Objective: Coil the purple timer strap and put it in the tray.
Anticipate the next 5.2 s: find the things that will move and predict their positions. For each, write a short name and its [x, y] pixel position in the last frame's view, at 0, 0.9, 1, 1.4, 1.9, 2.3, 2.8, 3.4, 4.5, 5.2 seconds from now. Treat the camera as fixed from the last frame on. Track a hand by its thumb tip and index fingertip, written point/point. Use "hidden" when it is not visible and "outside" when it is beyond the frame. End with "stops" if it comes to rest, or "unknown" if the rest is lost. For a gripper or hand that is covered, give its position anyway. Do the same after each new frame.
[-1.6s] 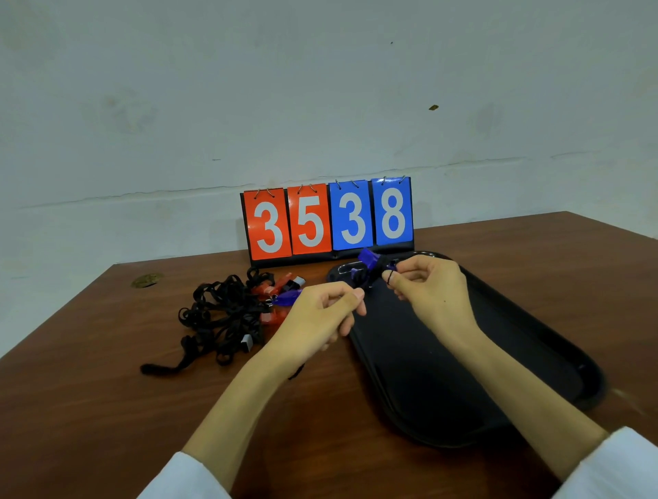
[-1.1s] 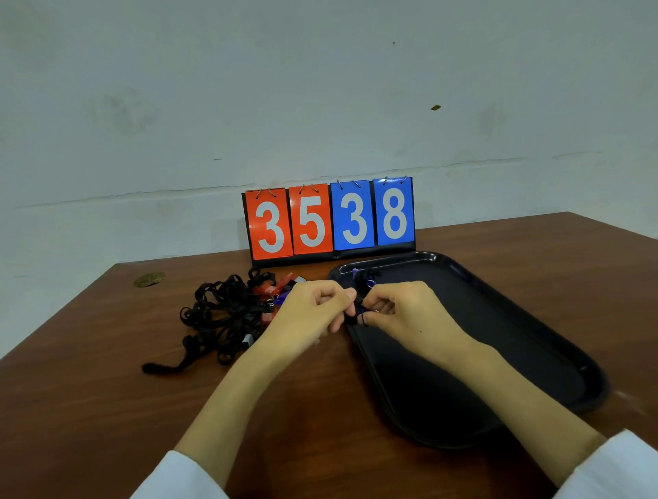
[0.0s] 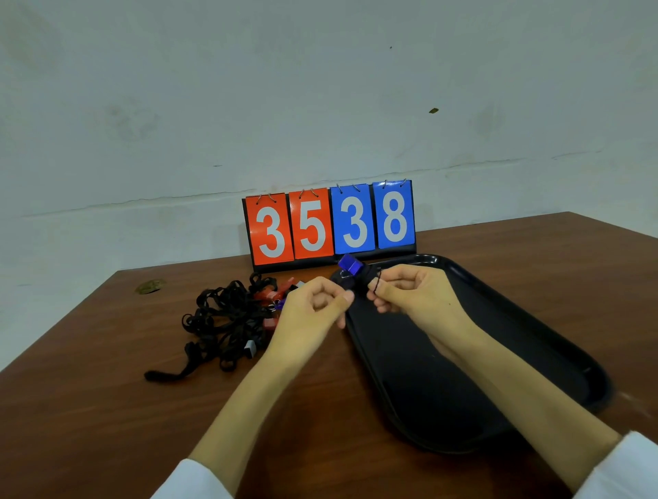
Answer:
purple whistle with black strap: [359, 271] [345, 335] [341, 341] [340, 301] [364, 268] [361, 273] [356, 280] [358, 278] [350, 283] [352, 284]
left hand: [349, 288]/[348, 298] [356, 310]/[351, 310] [354, 311]/[350, 310] [341, 286]/[347, 293] [352, 288]/[349, 265] [347, 280]/[347, 263] [345, 293]/[345, 276] [348, 289]/[355, 276] [340, 292]/[327, 276] [340, 287]/[351, 280]
right hand: [371, 285]/[366, 279] [360, 336]/[355, 329] [358, 341]/[353, 335] [357, 315]/[347, 313] [370, 283]/[359, 283] [366, 285]/[351, 287] [359, 303]/[353, 301] [361, 297]/[351, 296] [354, 304]/[345, 302] [357, 299]/[347, 301]

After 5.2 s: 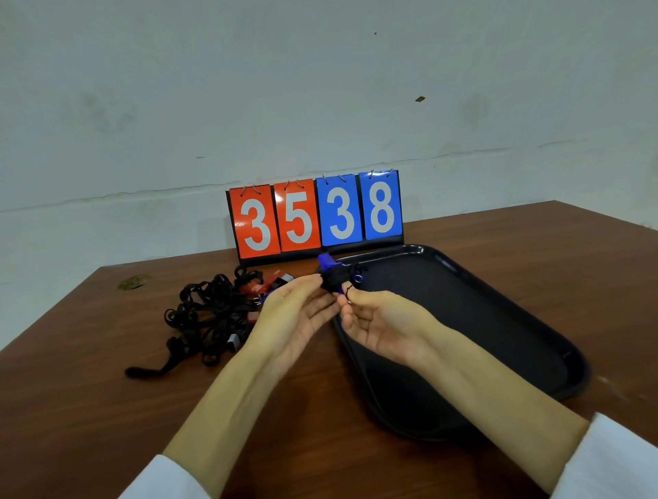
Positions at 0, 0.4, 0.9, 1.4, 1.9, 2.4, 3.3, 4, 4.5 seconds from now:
purple whistle with black strap: [333, 275] [336, 270] [333, 272] [337, 274] [338, 274] [389, 254] [385, 263] stops
purple whistle with black strap: [264, 297] [264, 297] [264, 297] [264, 297] [264, 297] [264, 297] [264, 297] [293, 271] [332, 250]
left hand: [322, 278]/[333, 271] [328, 284]/[319, 266] [326, 288]/[335, 285] [326, 288]/[332, 285] [332, 294]/[332, 294] [273, 279]/[279, 280] [240, 285]/[241, 279] [283, 279]/[274, 269] [272, 260]/[264, 266]
right hand: [339, 290]/[330, 292] [340, 289]/[333, 288] [342, 290]/[334, 290] [343, 291]/[335, 292] [350, 291]/[342, 288] [395, 256]/[393, 260] [298, 277]/[295, 268] [289, 280]/[290, 262] [328, 238]/[315, 256]

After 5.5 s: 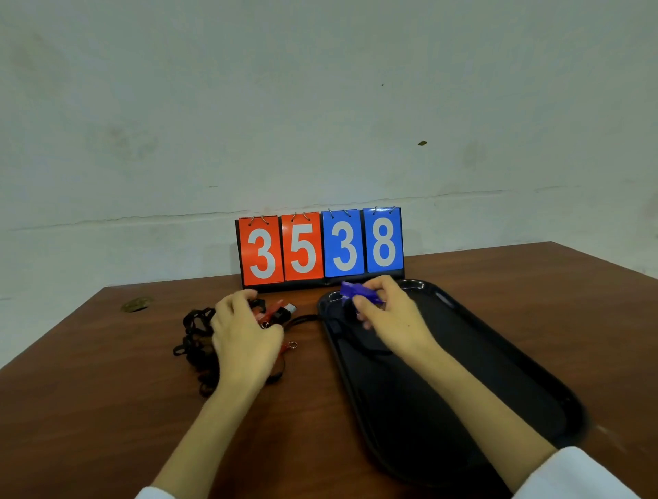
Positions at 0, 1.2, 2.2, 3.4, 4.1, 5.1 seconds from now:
purple whistle with black strap: [361, 294] [337, 344] [353, 308] [355, 285] [348, 295] [320, 328]
left hand: [274, 325]/[257, 290] [329, 323]/[339, 318] [350, 327]/[353, 334] [338, 318]/[342, 330] [330, 313]/[335, 329] [316, 308]/[313, 340]
right hand: [353, 296]/[359, 288] [347, 349]/[336, 336] [361, 319]/[362, 307] [362, 301]/[366, 293] [357, 311]/[359, 302] [335, 342]/[333, 330]

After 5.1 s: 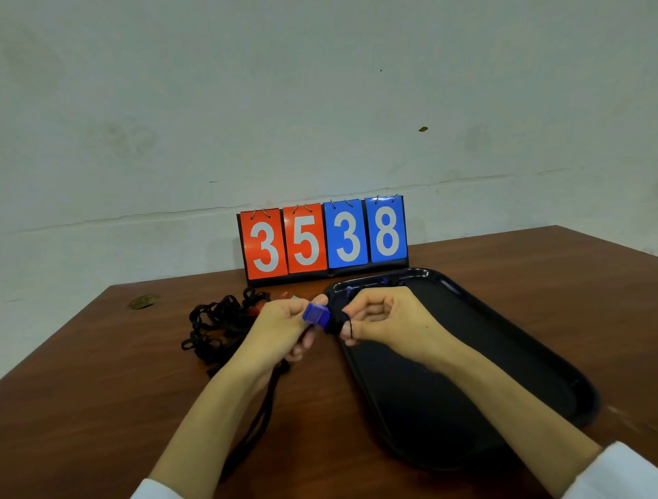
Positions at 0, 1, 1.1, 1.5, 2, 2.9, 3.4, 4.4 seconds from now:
purple whistle with black strap: [326, 318] [335, 345] [336, 348] [326, 336] [349, 289] [324, 349] [334, 295] [343, 290]
left hand: [321, 298]/[319, 330] [358, 324]/[349, 339] [350, 317]/[338, 332] [338, 309]/[333, 342] [335, 310]/[349, 307] [340, 316]/[342, 316] [322, 298]/[328, 285] [327, 291]/[328, 278]
right hand: [342, 331]/[339, 319] [353, 343]/[348, 336] [351, 349]/[345, 341] [345, 345]/[338, 336] [363, 305]/[363, 296] [343, 352]/[335, 342] [340, 320]/[335, 315] [344, 315]/[337, 310]

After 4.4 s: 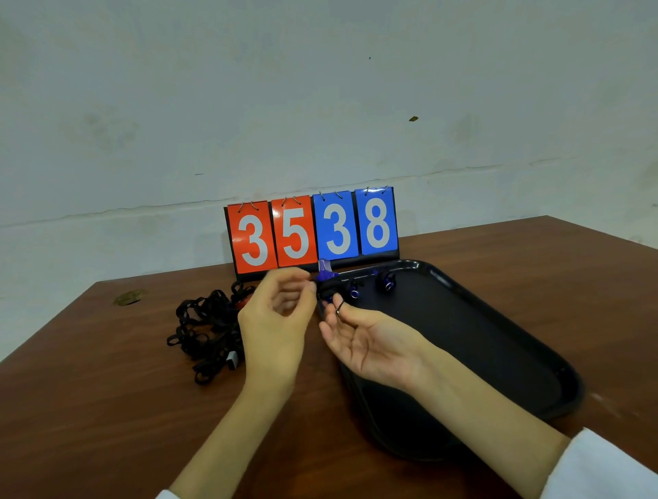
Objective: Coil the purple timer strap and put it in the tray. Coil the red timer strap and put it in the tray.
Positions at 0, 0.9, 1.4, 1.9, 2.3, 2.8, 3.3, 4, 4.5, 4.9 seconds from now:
purple whistle with black strap: [328, 283] [326, 292] [325, 293] [327, 291] [323, 297] [297, 288] [301, 285] [333, 284] [408, 269] [410, 272]
left hand: [313, 283]/[312, 270] [307, 292]/[323, 294] [313, 291]/[325, 296] [316, 310]/[315, 299] [313, 314]/[323, 303] [307, 295]/[309, 298] [312, 293]/[312, 294] [334, 312]/[313, 290] [301, 307]/[299, 291] [236, 299]/[236, 285]
right hand: [329, 308]/[322, 302] [323, 319]/[316, 316] [325, 317]/[317, 313] [332, 313]/[324, 312] [337, 311]/[336, 307] [351, 288]/[342, 281] [378, 288]/[378, 266] [336, 289]/[331, 271] [404, 267]/[410, 267] [392, 245]/[394, 234]

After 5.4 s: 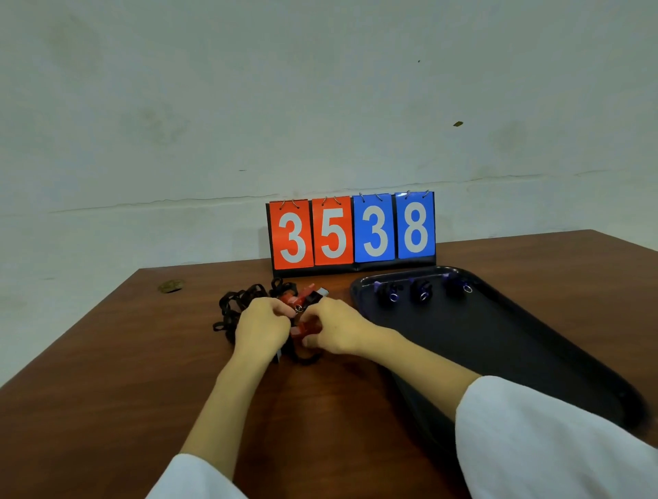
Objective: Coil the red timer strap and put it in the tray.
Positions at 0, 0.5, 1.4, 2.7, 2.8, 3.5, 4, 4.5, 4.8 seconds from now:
red whistle with black strap: [306, 328] [360, 259] [459, 284] [423, 271] [409, 293] [394, 314] [409, 294] [393, 339] [397, 334]
left hand: [277, 319]/[296, 308] [341, 276]/[350, 271] [255, 307]/[248, 283] [384, 321]/[385, 342] [384, 324]/[387, 336] [369, 301]/[381, 303] [389, 316]/[393, 324] [377, 295]/[374, 308] [381, 294]/[377, 326]
right hand: [301, 338]/[300, 319] [356, 257]/[348, 255] [428, 271]/[439, 278] [409, 285]/[400, 273] [402, 301]/[391, 280] [387, 319]/[383, 325] [400, 302]/[401, 289] [384, 343]/[381, 336] [384, 337]/[379, 340]

